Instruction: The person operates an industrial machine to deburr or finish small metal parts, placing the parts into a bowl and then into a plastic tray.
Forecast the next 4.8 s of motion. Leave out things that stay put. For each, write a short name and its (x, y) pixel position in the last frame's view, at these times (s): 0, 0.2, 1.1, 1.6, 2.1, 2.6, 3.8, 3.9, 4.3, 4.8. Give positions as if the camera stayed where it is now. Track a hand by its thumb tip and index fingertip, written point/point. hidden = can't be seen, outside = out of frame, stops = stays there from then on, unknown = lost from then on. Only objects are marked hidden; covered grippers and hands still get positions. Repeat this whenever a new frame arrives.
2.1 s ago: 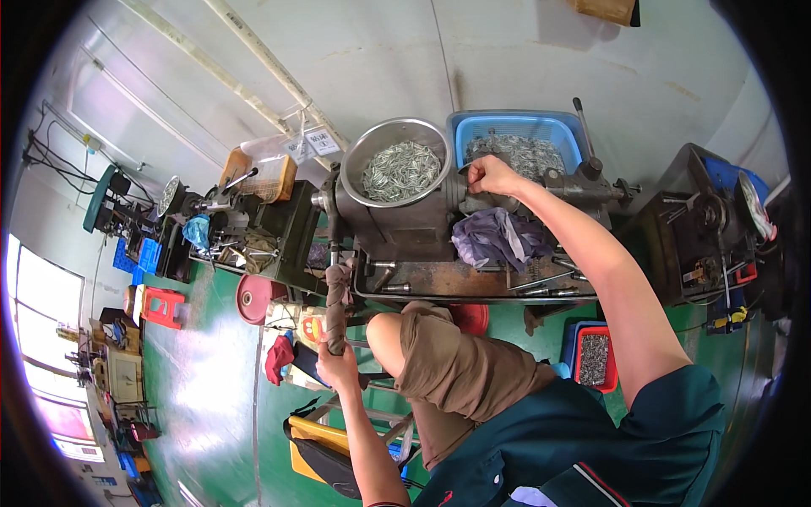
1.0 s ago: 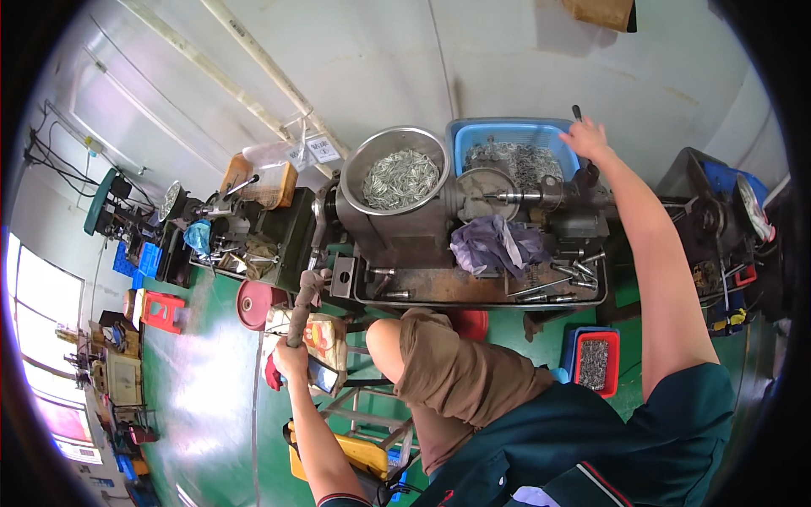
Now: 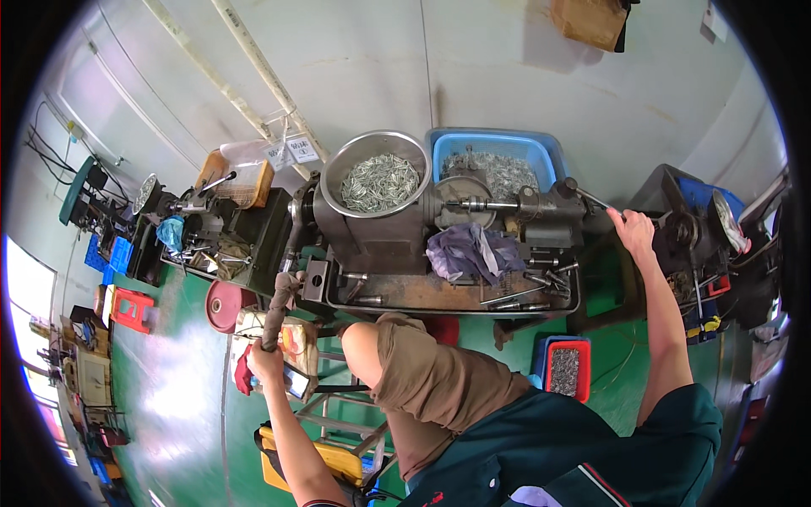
cloth-wrapped lever: (278, 308) (278, 307) (275, 311) (303, 313) (303, 313) (305, 313) (302, 314) (301, 315) (289, 313) (275, 308)
metal lever with black grip: (598, 202) (598, 203) (566, 146) stops
left hand: (274, 345)/(266, 343) (273, 345)/(265, 342) (273, 347)/(264, 347) (308, 357)/(296, 354) (309, 355)/(296, 352) (310, 355)/(297, 352) (309, 356)/(296, 355) (310, 356)/(297, 355) (288, 352)/(279, 353) (270, 345)/(262, 344)
right hand: (611, 211)/(628, 224) (610, 211)/(627, 224) (447, 203)/(448, 199) (449, 208)/(449, 203) (463, 166)/(470, 157) (399, 195)/(396, 187) (448, 205)/(446, 200) (449, 207)/(447, 200) (446, 205)/(448, 198) (512, 153)/(522, 147)

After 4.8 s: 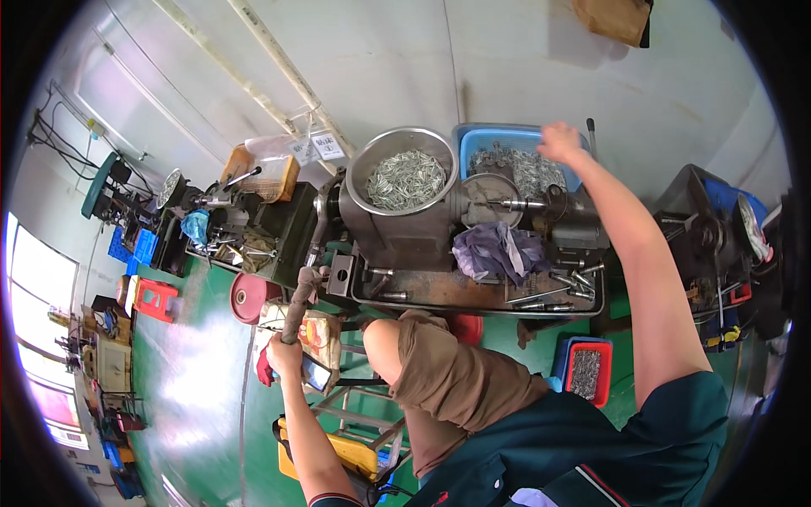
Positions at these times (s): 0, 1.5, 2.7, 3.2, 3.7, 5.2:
cloth-wrapped lever: (299, 302) (302, 302) (331, 308) stops
metal lever with black grip: (593, 142) (623, 205) (593, 145) stops
left hand: (293, 338)/(285, 337) (297, 339)/(289, 336) (332, 350)/(324, 347) stops
right hand: (539, 150)/(549, 144) (636, 213)/(651, 227) (476, 203)/(477, 199) (429, 164)/(437, 151) (424, 179)/(424, 171) (478, 203)/(477, 199)

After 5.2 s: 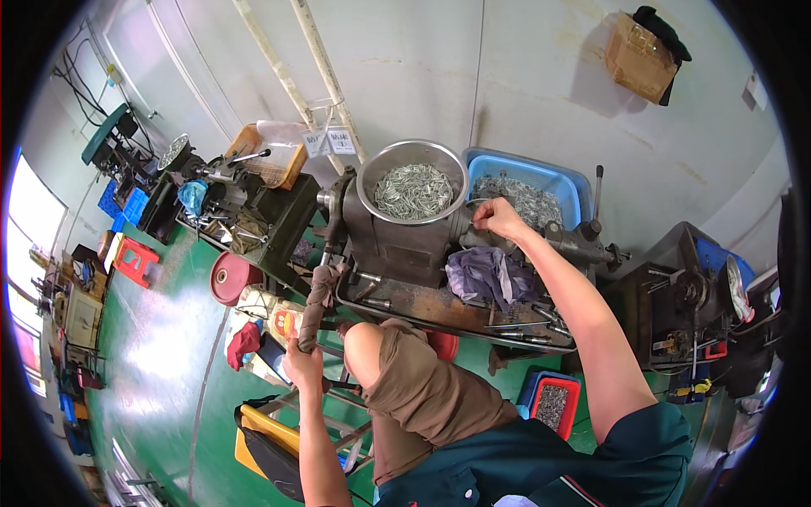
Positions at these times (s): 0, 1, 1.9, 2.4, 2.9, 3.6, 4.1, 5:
cloth-wrapped lever: (316, 304) (286, 293) (287, 294) (286, 295) (287, 293) (316, 303) stops
metal lever with black grip: (598, 190) (598, 190) (619, 250) (618, 253) (589, 192) stops
left hand: (314, 344)/(303, 343) (274, 325)/(268, 324) (275, 327)/(268, 324) (274, 327)/(268, 321) (274, 327)/(268, 325) (308, 342)/(299, 338) stops
right hand: (478, 227)/(477, 222) (529, 184)/(536, 185) (629, 260)/(643, 273) (627, 261)/(641, 274) (538, 209)/(542, 202) (478, 226)/(480, 222) (454, 176)/(462, 158) (438, 174)/(433, 168)

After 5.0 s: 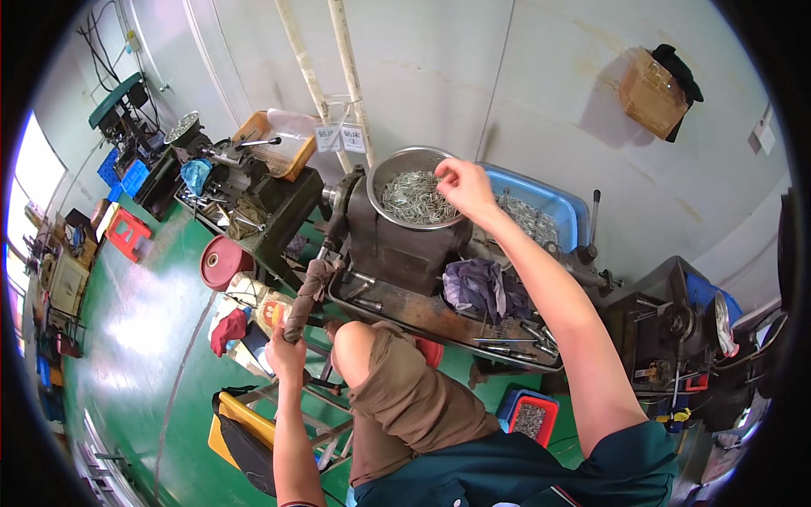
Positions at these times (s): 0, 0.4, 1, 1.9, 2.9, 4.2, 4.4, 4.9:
cloth-wrapped lever: (305, 298) (307, 297) (306, 296) (275, 286) (282, 284) (283, 287) (297, 293) (311, 297)
metal lever with black grip: (594, 214) (594, 214) (594, 214) (594, 214) (614, 275) (600, 217) stops
small metal pin: (437, 179) (481, 212) (478, 216) hidden hidden (484, 218) (479, 234) (491, 215)
left hand: (296, 335)/(285, 326) (296, 335)/(286, 329) (296, 335)/(287, 332) (263, 314)/(257, 312) (263, 317)/(258, 312) (266, 320)/(259, 316) (285, 330)/(277, 325) (301, 336)/(290, 331)
right hand: (446, 182)/(443, 176) (488, 211)/(489, 208) (480, 239)/(480, 234) (502, 215)/(506, 214) (622, 285)/(634, 299) (488, 233)/(488, 231) (483, 237)/(485, 235) (503, 218)/(507, 216)

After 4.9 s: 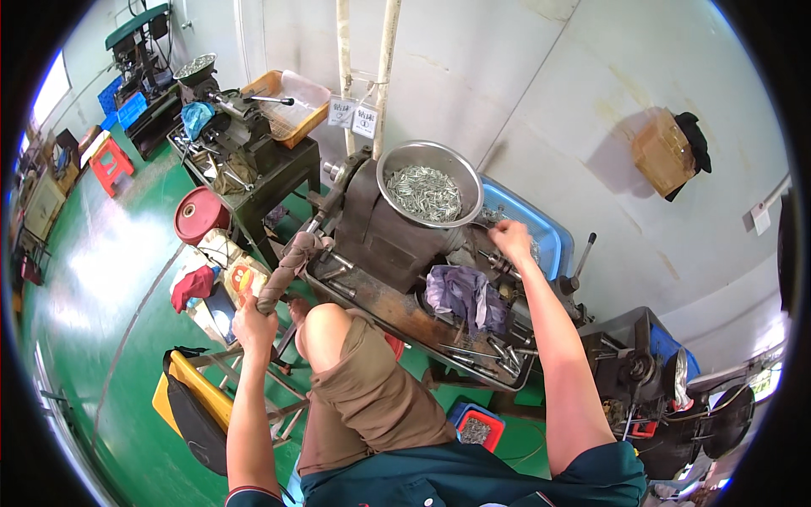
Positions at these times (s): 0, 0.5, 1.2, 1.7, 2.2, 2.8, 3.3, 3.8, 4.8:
left hand: (268, 308)/(258, 301) (267, 306)/(257, 299) (324, 344)/(308, 317) (342, 394)/(322, 381) (318, 403)/(349, 400) (359, 376)/(363, 369) (328, 393)/(347, 387) (318, 404)/(328, 401) (337, 404)/(341, 402)
right hand: (494, 233)/(498, 231) (443, 208)/(448, 203) (443, 165)/(446, 165) (448, 167)/(451, 167) (445, 167)/(448, 165) (448, 171)/(449, 168) (446, 173)/(449, 169) stops

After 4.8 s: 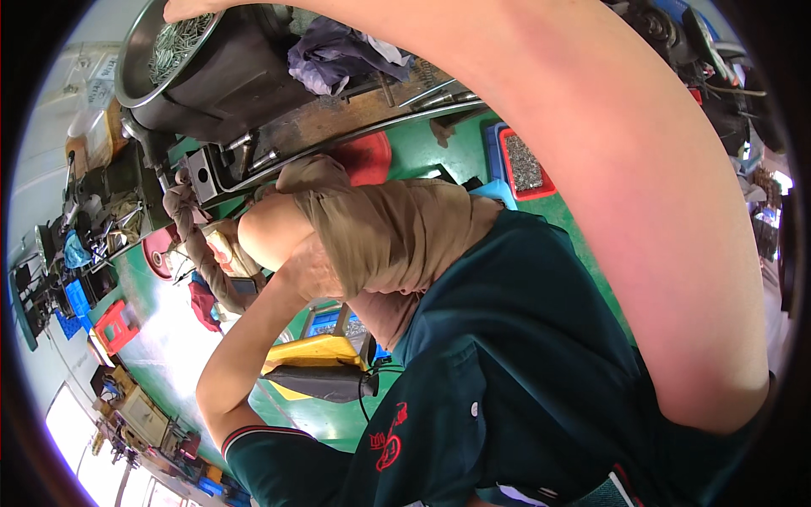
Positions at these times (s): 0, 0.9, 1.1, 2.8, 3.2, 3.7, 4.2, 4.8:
left hand: (355, 271)/(357, 264) (339, 263)/(350, 248) (339, 266)/(349, 249) (307, 280)/(310, 242) (294, 276)/(283, 227) (283, 288)/(278, 290) (418, 233)/(401, 190) (428, 279)/(419, 236)

